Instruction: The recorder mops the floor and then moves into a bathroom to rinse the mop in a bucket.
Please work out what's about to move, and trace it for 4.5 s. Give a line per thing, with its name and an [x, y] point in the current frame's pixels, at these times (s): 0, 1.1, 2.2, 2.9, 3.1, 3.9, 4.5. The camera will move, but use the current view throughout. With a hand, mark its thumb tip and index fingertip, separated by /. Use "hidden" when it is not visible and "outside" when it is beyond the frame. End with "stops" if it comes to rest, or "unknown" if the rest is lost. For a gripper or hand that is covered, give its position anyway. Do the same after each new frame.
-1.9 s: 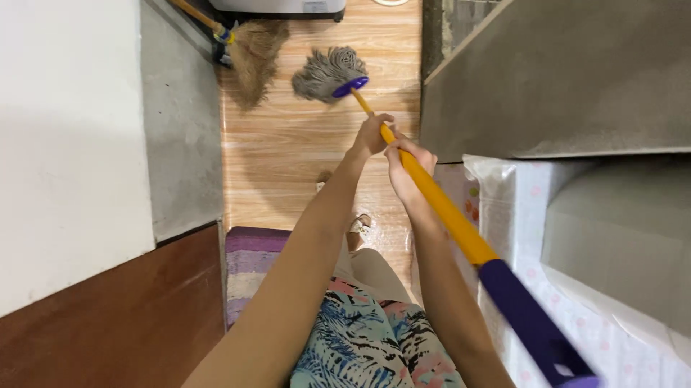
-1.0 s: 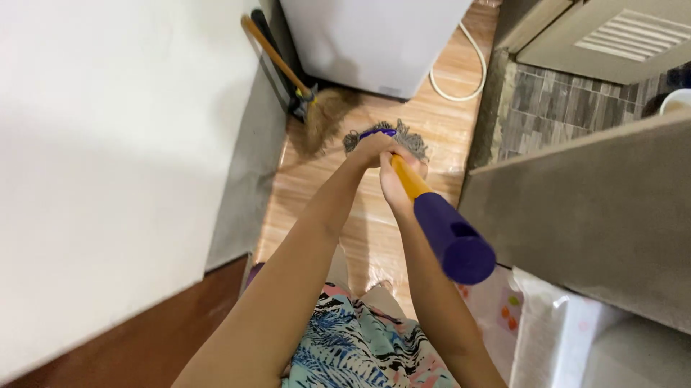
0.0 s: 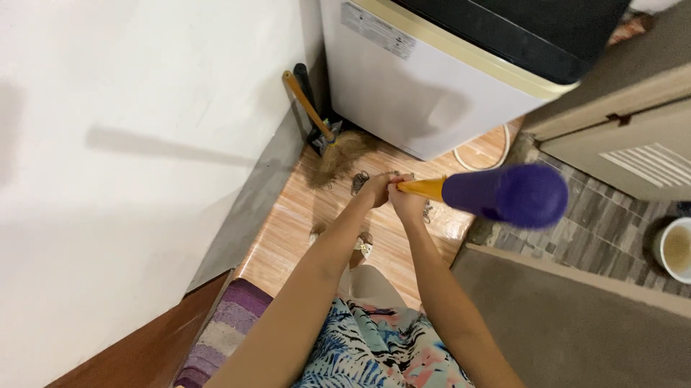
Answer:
yellow-handled string mop: [408, 186] [413, 103] [414, 127] [385, 178] [361, 187] [302, 219] [307, 216]
straw broom and black dustpan: [324, 131] [326, 124] [312, 157] [277, 250] [274, 253] [264, 253] [255, 251]
left hand: [394, 188]/[397, 182] [320, 81]/[303, 92] [305, 120]/[294, 123] [253, 241]/[251, 253] [246, 249]/[236, 258] [232, 254]/[228, 263] [215, 253]/[208, 260]
right hand: [391, 182]/[394, 181] [401, 101]/[407, 101] [403, 125]/[405, 126] [375, 174]/[380, 172] [348, 189]/[355, 186] [295, 222]/[300, 212] [298, 220]/[307, 216]

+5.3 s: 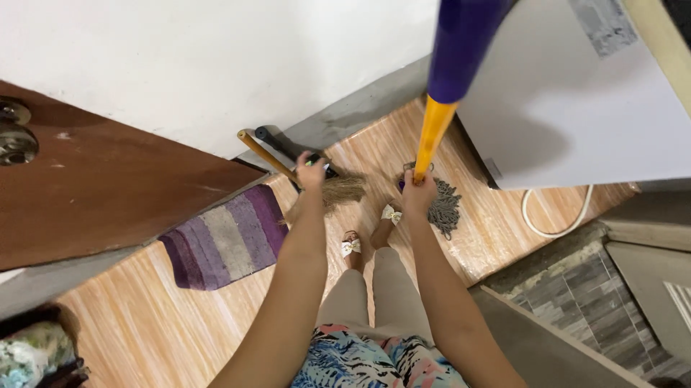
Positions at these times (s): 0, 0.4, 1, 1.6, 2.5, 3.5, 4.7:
yellow-handled string mop: [421, 170] [425, 187] [424, 252] [413, 263] [455, 248] [415, 191] [344, 274]
left hand: [323, 158]/[308, 151] [387, 196]/[393, 174] [424, 237]/[429, 230] [423, 234]/[427, 232] [462, 229]/[460, 229] [420, 171]/[419, 172] [368, 235]/[376, 240]
right hand: [410, 170]/[414, 172] [411, 187]/[424, 185] [422, 236]/[428, 237] [414, 266]/[418, 261] [465, 244]/[469, 239] [418, 181]/[418, 180] [337, 280]/[337, 276]

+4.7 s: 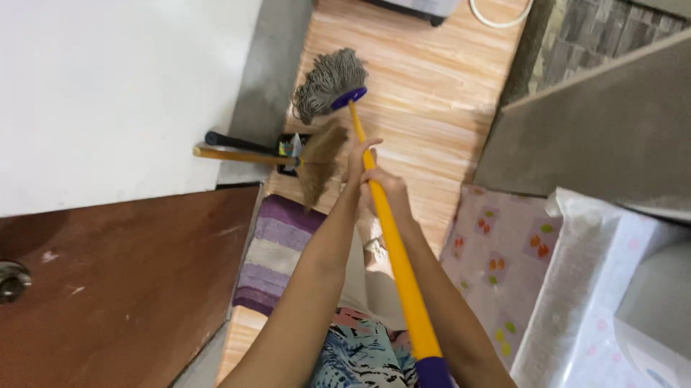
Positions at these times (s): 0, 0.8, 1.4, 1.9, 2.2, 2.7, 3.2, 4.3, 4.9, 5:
yellow-handled string mop: [374, 181] [394, 98] [424, 105] [477, 186] [431, 200] [419, 224] [401, 262] [385, 243] [451, 175] [462, 166]
left hand: [367, 141]/[376, 138] [390, 67]/[397, 74] [428, 88]/[418, 70] [478, 177]/[478, 169] [433, 179]/[433, 174] [416, 200]/[410, 197] [418, 240]/[416, 237] [394, 205]/[394, 213] [452, 162]/[452, 142] [461, 139]/[460, 141]
right hand: [369, 182]/[365, 179] [389, 80]/[388, 80] [424, 84]/[422, 82] [478, 176]/[477, 170] [430, 198]/[430, 194] [417, 231]/[414, 226] [402, 264]/[397, 261] [384, 241]/[383, 235] [460, 162]/[457, 157] [478, 146]/[476, 142]

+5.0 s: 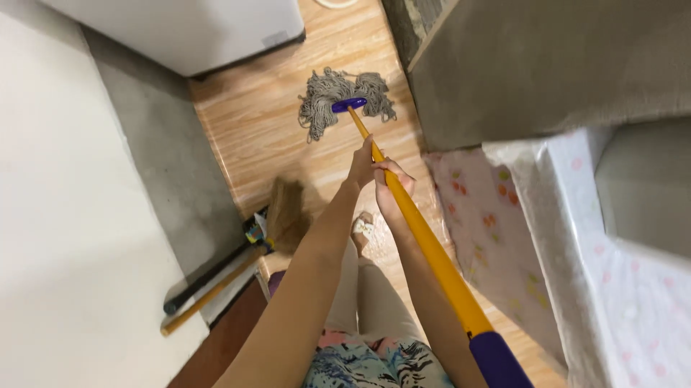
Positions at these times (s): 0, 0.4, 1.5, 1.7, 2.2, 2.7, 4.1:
yellow-handled string mop: [388, 174] [380, 108] outside outside outside outside outside
left hand: [377, 141]/[379, 140] [378, 88]/[372, 70] outside outside outside outside outside
right hand: [378, 167]/[374, 164] [369, 89]/[366, 88] outside outside outside outside outside

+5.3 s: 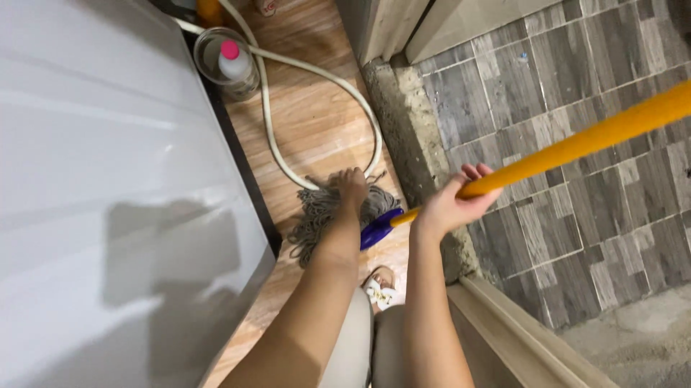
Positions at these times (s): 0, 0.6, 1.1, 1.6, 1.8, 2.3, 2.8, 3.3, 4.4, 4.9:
yellow-handled string mop: [470, 190] [478, 188] [481, 196] [474, 200] [472, 203] [462, 193] [460, 199] [464, 185] [520, 314] outside
white hose: [356, 151] [364, 171] [381, 101] outside outside outside [335, 4] [335, 49] stops
left hand: [361, 180]/[360, 177] [374, 181]/[374, 163] [361, 120]/[364, 92] outside outside outside [353, 3]/outside [370, 80]/[356, 70] [439, 250]/[455, 262] [553, 366]/[570, 365]
right hand: [463, 171]/[481, 167] [470, 173]/[485, 168] [470, 181]/[484, 175] [464, 186]/[477, 179] [462, 186]/[475, 179] [455, 177]/[467, 173] [446, 184]/[459, 178] [447, 175]/[466, 168] [491, 345]/[491, 333] unknown

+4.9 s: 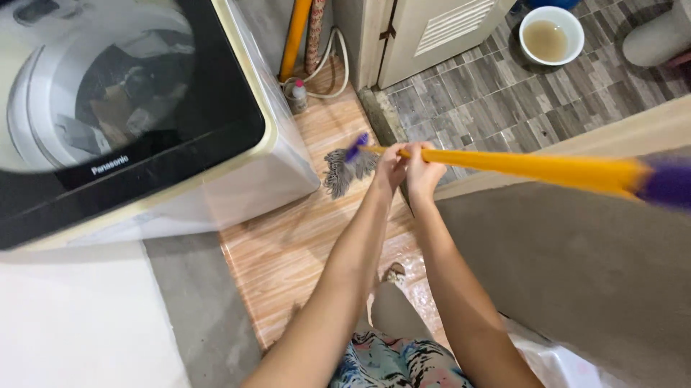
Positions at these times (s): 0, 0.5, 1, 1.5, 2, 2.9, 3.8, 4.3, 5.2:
yellow-handled string mop: [423, 155] [423, 197] [422, 228] [393, 172] [390, 155] [408, 206] [371, 190] [404, 226] [373, 191]
left hand: [402, 143]/[408, 144] [391, 170]/[397, 174] [412, 204]/[404, 197] [379, 151]/[384, 148] [374, 134]/[377, 129] [392, 189]/[390, 186] [364, 168]/[363, 164] [396, 202]/[395, 197] [362, 168]/[366, 165]
right hand: [415, 147]/[410, 148] [415, 190]/[415, 187] [426, 228]/[421, 224] [394, 168]/[387, 167] [386, 142]/[381, 142] [407, 202]/[402, 205] [367, 185]/[366, 186] [402, 224]/[401, 225] [370, 190]/[366, 191]

